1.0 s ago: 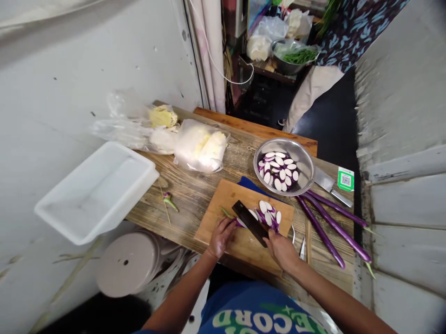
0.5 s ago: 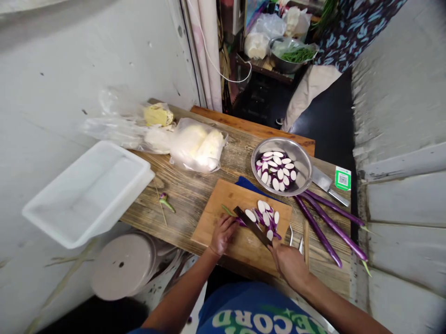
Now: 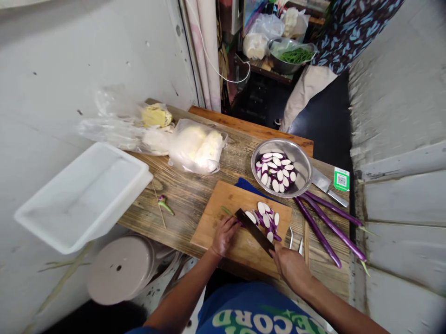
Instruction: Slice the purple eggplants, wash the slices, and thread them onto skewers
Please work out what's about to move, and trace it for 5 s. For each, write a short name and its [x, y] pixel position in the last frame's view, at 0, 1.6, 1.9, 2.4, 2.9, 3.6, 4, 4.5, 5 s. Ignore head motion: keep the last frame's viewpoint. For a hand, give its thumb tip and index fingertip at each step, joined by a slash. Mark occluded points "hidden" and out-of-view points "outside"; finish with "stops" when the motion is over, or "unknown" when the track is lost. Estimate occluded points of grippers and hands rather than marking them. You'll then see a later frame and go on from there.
dark-bladed cleaver: [255, 230] [243, 216] [248, 219] [249, 223] [250, 225] [243, 216] [258, 213] [267, 225] [266, 251]
eggplant end with green stem: [232, 216] [233, 220] [235, 219] [234, 219] [233, 219] [231, 218] [233, 219] [194, 206] [197, 209]
left hand: [235, 232]/[243, 223] [234, 228]/[240, 221] [234, 227]/[238, 223] [235, 227]/[240, 223] [234, 227]/[239, 224] [235, 225]/[239, 221] [221, 223]/[226, 218] [194, 210]/[191, 204] [263, 246]/[271, 233]
right hand: [272, 250]/[273, 247] [255, 235]/[256, 233] [261, 238]/[262, 235] [263, 245]/[263, 243] [263, 248]/[263, 247] [254, 237]/[254, 235] [269, 230]/[269, 230] [289, 246]/[289, 242] [293, 257]/[287, 254]

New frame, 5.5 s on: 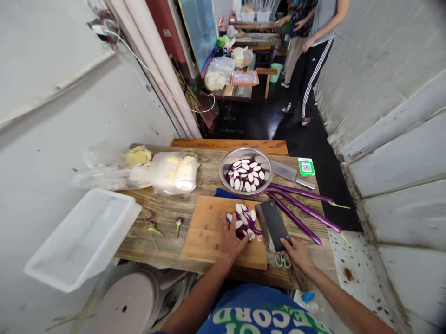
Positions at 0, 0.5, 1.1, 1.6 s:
dark-bladed cleaver: [273, 225] [267, 217] [250, 229] [258, 168]
pile of eggplant slices: [243, 222] [244, 217] [237, 220] [247, 164]
left hand: [249, 234]/[234, 214] [253, 227]/[240, 210] [247, 227]/[241, 212] [253, 167]/[249, 157]
right hand: [282, 238]/[284, 246] [274, 228]/[277, 235] [255, 242]/[258, 248] [262, 179]/[263, 185]

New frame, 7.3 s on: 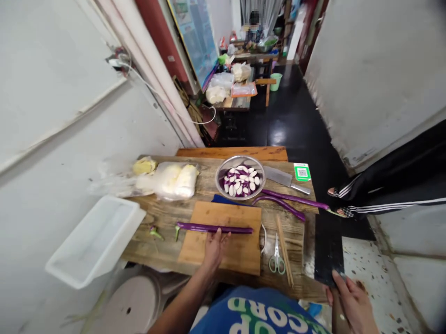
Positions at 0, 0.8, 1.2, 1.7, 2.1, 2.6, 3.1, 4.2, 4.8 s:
dark-bladed cleaver: [325, 255] [256, 231] [246, 239] [246, 237] [240, 233] [244, 237] [235, 232] [231, 233] [240, 239]
long purple eggplant: [215, 228] [213, 235] [208, 234] stops
left hand: [222, 227]/[221, 226] [236, 242]/[242, 236] [232, 242]/[238, 241] [232, 243]/[237, 241] [232, 243]/[237, 238] [231, 242]/[237, 237] [230, 243]/[236, 236] [225, 243]/[231, 235] [223, 243]/[229, 236]
right hand: [331, 271]/[333, 286] [270, 250]/[271, 248] [276, 256]/[265, 248] [279, 249]/[268, 247] [268, 243]/[262, 243] [275, 249]/[266, 249] [259, 241]/[257, 242] [252, 241]/[253, 244] [259, 245]/[258, 247]

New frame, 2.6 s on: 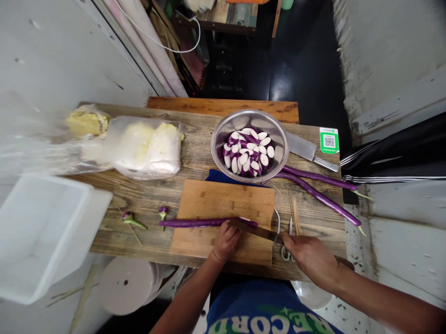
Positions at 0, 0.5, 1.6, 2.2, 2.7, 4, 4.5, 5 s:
dark-bladed cleaver: [256, 230] [243, 222] [238, 222] [250, 231] [243, 227] [231, 221] [243, 227] [229, 221]
long purple eggplant: [206, 223] [203, 223] [200, 223] [204, 223] [201, 224] [196, 224] [207, 222] [205, 221]
left hand: [238, 234]/[245, 228] [237, 235]/[245, 227] [231, 235]/[238, 227] [227, 235]/[235, 226] [230, 235]/[237, 229] [217, 239]/[222, 226] [227, 236]/[233, 227] [227, 236]/[234, 229]
right hand: [300, 250]/[287, 247] [275, 235]/[271, 235] [266, 235]/[267, 237] [277, 243]/[274, 243] [270, 238]/[268, 239] [250, 234]/[255, 234] [269, 242]/[272, 244] [253, 236]/[257, 237]

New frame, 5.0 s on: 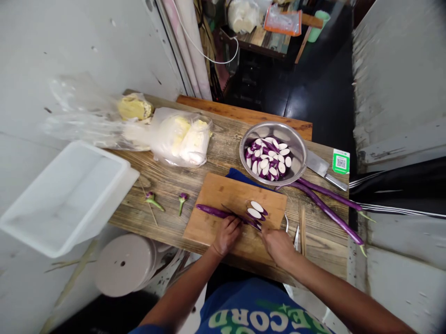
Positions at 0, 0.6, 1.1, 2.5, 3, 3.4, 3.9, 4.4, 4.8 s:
dark-bladed cleaver: [242, 218] [248, 224] [237, 217] [255, 222] [266, 218] [261, 239] [263, 227] [261, 239] [255, 242]
long purple eggplant: [220, 213] [220, 215] [217, 213] [225, 217] [224, 212] [210, 216] [231, 224] [230, 225] [225, 225]
left hand: [239, 231]/[245, 226] [235, 230]/[242, 224] [235, 233]/[243, 226] [240, 230]/[245, 226] [239, 222]/[247, 214] [219, 221]/[224, 213] [241, 234]/[248, 230] [240, 238]/[247, 234] [237, 241]/[241, 239]
right hand: [264, 235]/[267, 237] [268, 242]/[272, 245] [257, 232]/[260, 233] [277, 241]/[280, 246] [287, 242]/[288, 244] [289, 252]/[294, 257] [288, 246]/[290, 251] [288, 257]/[286, 259] [293, 267]/[283, 265]

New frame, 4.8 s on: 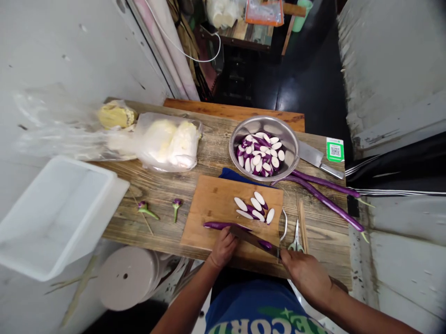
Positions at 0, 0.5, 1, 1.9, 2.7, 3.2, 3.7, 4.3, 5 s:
dark-bladed cleaver: [254, 240] [254, 236] [245, 216] [257, 228] [243, 213] [246, 224] [240, 220] [234, 215] [240, 221]
long purple eggplant: [222, 226] [222, 227] [227, 222] [229, 219] [226, 220] [223, 218] [215, 217] [217, 218] [230, 224]
left hand: [235, 241]/[240, 239] [236, 242]/[242, 237] [230, 237]/[237, 226] [234, 234]/[241, 224] [234, 233]/[241, 225] [234, 233]/[241, 226] [226, 237]/[232, 222] [216, 233]/[221, 217] [230, 237]/[236, 226]
right hand: [294, 262]/[284, 261] [283, 250]/[277, 251] [264, 230]/[268, 233] [280, 245]/[282, 247] [261, 230]/[264, 229] [268, 240]/[273, 244] unknown

